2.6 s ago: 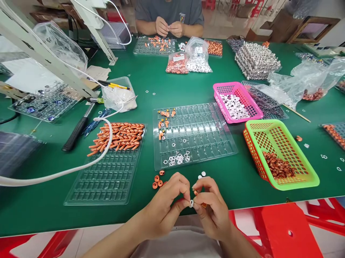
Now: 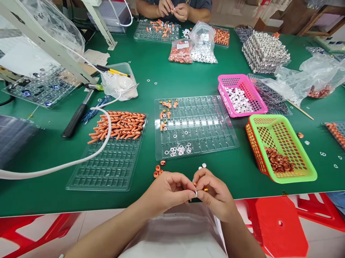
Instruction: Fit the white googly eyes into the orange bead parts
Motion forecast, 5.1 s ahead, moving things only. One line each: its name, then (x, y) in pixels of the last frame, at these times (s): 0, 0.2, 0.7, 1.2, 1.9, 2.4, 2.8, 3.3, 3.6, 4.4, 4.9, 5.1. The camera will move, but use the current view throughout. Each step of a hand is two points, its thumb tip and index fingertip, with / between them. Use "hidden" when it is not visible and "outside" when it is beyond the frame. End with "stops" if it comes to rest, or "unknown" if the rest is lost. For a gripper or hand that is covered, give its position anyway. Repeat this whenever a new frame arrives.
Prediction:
left hand: (197, 196)/(195, 194) (197, 196)/(195, 195) (197, 195)/(195, 195) (197, 194)/(195, 195) (198, 189)/(196, 190) (196, 189)/(194, 189) (196, 188)/(194, 189) (196, 188)/(194, 189) (196, 189)/(195, 190) (194, 190)/(195, 186) (195, 188)/(197, 188) (195, 188)/(197, 188)

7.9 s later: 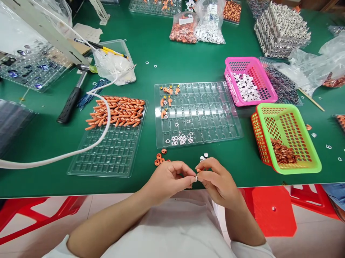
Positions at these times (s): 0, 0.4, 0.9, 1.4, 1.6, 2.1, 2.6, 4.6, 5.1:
orange and gold assembly with white ring: (199, 177) (198, 176) (200, 174) (198, 173) (198, 173) (197, 174) (196, 176) (212, 182) (226, 180)
left hand: (196, 179)/(196, 180) (194, 177)/(194, 180) (191, 176)/(196, 174) (191, 176)/(195, 179) (191, 176)/(195, 179) (190, 176)/(194, 180) (188, 178)/(192, 182) unknown
right hand: (203, 177)/(197, 182) (202, 176)/(196, 181) (205, 176)/(201, 179) (203, 175)/(199, 179) (202, 175)/(198, 178) (202, 176)/(196, 178) (201, 177)/(196, 180) (211, 183)/(210, 186) (224, 180)/(224, 184)

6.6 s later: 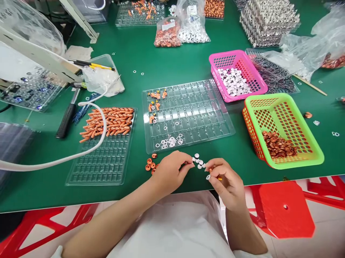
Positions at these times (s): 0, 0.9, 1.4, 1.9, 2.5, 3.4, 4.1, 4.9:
orange and gold assembly with white ring: (214, 178) (189, 184) (184, 171) (183, 172) stops
white googly eye disc: (194, 160) (176, 172) stops
left hand: (191, 164)/(193, 166) (179, 177)/(184, 174) (181, 174)/(183, 172) (179, 174)/(183, 172) (180, 175)/(182, 172) (180, 176)/(185, 173) (179, 172)/(182, 170) (178, 174)/(183, 173)
right hand: (212, 178)/(212, 182) (189, 184)/(187, 188) (186, 173)/(186, 178) (185, 174)/(184, 179) (187, 173)/(186, 179) (183, 174)/(185, 179) stops

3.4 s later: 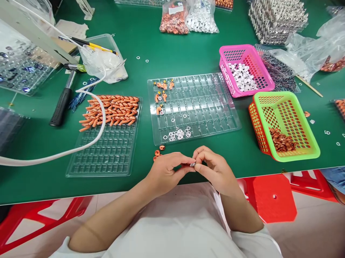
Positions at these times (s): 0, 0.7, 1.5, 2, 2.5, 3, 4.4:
right hand: (196, 165)/(198, 170) (197, 163)/(198, 169) (194, 163)/(196, 168) (195, 168)/(195, 164) (196, 171)/(194, 169) (197, 168)/(194, 164) (197, 170)/(192, 163)

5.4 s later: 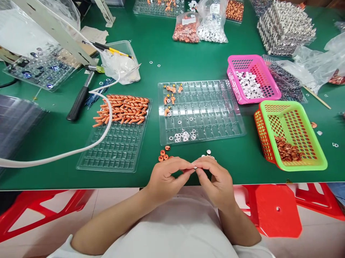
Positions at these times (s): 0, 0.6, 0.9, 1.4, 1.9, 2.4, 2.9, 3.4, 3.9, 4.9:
orange and gold assembly with white ring: (197, 168) (196, 169) (196, 168) (204, 169) (202, 173) (198, 170) (207, 167) (204, 169) (203, 164) (202, 165)
white googly eye disc: (195, 168) (194, 169) (194, 168) (202, 169) (200, 173) (197, 172) (209, 169) (205, 171) (201, 163) (199, 165)
round orange bead: (163, 153) (163, 153) (163, 153) (162, 152) (162, 151) (193, 157) (195, 158) (195, 159) (198, 163) (196, 164)
left hand: (192, 170)/(197, 169) (190, 170)/(195, 173) (190, 169)/(194, 171) (160, 154)/(165, 150) (162, 149)/(164, 152) (196, 156)/(200, 155) (198, 162)/(200, 156) (197, 163)/(200, 158) (199, 166)/(202, 165) (198, 167)/(201, 164)
right hand: (199, 170)/(192, 168) (197, 171)/(193, 172) (197, 172)/(192, 170) (206, 172)/(202, 172) (203, 175)/(199, 175) (200, 175)/(194, 173) (210, 173)/(206, 170) (208, 173)/(203, 171) (203, 165)/(205, 168) (204, 164)/(204, 170)

